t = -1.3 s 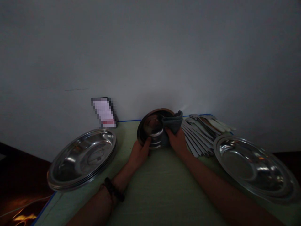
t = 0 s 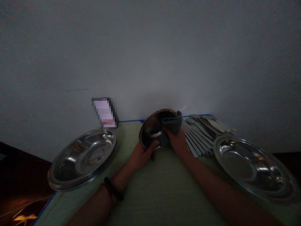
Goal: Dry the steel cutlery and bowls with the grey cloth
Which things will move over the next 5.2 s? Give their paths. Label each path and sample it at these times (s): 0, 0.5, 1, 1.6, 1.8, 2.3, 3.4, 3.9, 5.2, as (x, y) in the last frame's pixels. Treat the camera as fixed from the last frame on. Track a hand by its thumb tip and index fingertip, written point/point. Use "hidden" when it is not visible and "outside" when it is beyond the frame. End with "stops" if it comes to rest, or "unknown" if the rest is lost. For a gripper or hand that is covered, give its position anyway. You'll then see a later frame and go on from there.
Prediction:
left hand: (158, 141)/(155, 154) (157, 141)/(155, 153) (157, 141)/(155, 153) (157, 141)/(155, 153) (157, 141)/(155, 152) (157, 141)/(155, 154) (158, 141)/(153, 129) (156, 141)/(153, 129) (158, 146)/(152, 132)

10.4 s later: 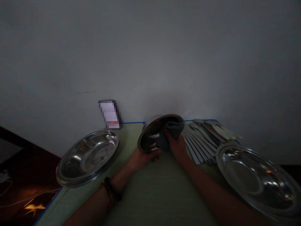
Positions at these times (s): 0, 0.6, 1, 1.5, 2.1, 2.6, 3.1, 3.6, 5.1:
small steel bowl: (160, 133) (162, 130) (155, 130) (154, 130) (154, 129) (158, 134) (153, 129) (154, 135) (153, 130)
grey cloth: (172, 131) (173, 129) (169, 130) (168, 131) (168, 130) (173, 129) (163, 131) (169, 129) (165, 127)
left hand: (161, 150)/(158, 152) (157, 143)/(152, 135) (160, 148)/(155, 149) (159, 146)/(154, 152) (158, 145)/(154, 153) (146, 139)/(138, 124) (148, 141)/(138, 128) (146, 138)/(144, 132) unknown
right hand: (166, 129)/(166, 133) (167, 129)/(166, 131) (162, 131)/(163, 134) (162, 131)/(162, 133) (162, 131)/(162, 134) (166, 130)/(171, 126) (160, 133)/(158, 133) (165, 131)/(169, 127) (168, 131)/(167, 129)

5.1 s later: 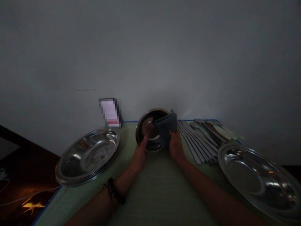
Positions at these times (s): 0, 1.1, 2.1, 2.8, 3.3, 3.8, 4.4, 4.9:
small steel bowl: (154, 129) (157, 136) (156, 130) (155, 134) (161, 139) (160, 137) stops
grey cloth: (166, 127) (170, 123) (167, 126) (164, 125) (151, 137) (164, 130) (155, 142) (153, 142)
right hand: (170, 131)/(168, 128) (169, 129)/(172, 127) (161, 132)/(166, 126) (165, 137)/(161, 126) (151, 143)/(146, 138) (167, 137)/(163, 135) (152, 150)/(150, 143) (145, 153)/(143, 139)

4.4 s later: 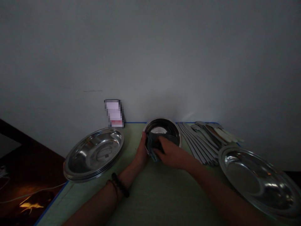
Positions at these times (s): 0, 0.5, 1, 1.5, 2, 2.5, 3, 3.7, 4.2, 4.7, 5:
small steel bowl: (162, 137) (161, 137) (160, 137) (158, 137) (157, 136) (168, 150) (170, 149) (170, 150) (162, 143) (157, 130) (160, 132)
grey cloth: (158, 142) (155, 142) (168, 132) (158, 139) (167, 131) (166, 128) (169, 131) (164, 131) (169, 125) (173, 130) (176, 119)
right hand: (154, 149)/(153, 143) (149, 151)/(146, 139) (162, 144)/(161, 132) (150, 156)/(145, 142) (175, 131)/(167, 128) (161, 132)/(160, 124) (173, 125)/(174, 126) (167, 128)/(163, 123) (170, 127)/(172, 126) (170, 130)/(173, 130) (174, 124)/(179, 120)

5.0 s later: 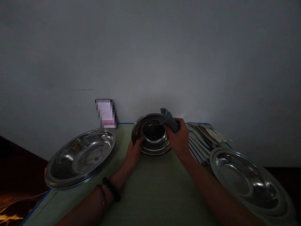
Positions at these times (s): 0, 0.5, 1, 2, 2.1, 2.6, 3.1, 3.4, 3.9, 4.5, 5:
small steel bowl: (153, 134) (149, 129) (155, 130) (158, 125) (160, 122) (157, 125) (159, 123) (155, 123) (160, 121) stops
grey cloth: (169, 121) (166, 132) (170, 132) (172, 133) (173, 132) (170, 133) (172, 133) (168, 134) (172, 133) stops
left hand: (142, 136)/(144, 133) (139, 134)/(139, 129) (149, 139)/(146, 132) (148, 136)/(149, 146) (147, 135)/(147, 143) (152, 140)/(151, 147) (144, 135)/(141, 137) (154, 143)/(152, 144) (149, 139)/(149, 141) (153, 142)/(152, 142) (151, 141)/(150, 141)
right hand: (168, 125)/(172, 121) (163, 129)/(165, 126) (166, 130)/(164, 132) (166, 130)/(162, 137) (169, 129)/(163, 135) (165, 131)/(160, 137) (167, 130)/(163, 134) (163, 132)/(159, 136) (165, 130)/(161, 134) (163, 131)/(159, 135) (164, 131)/(161, 133)

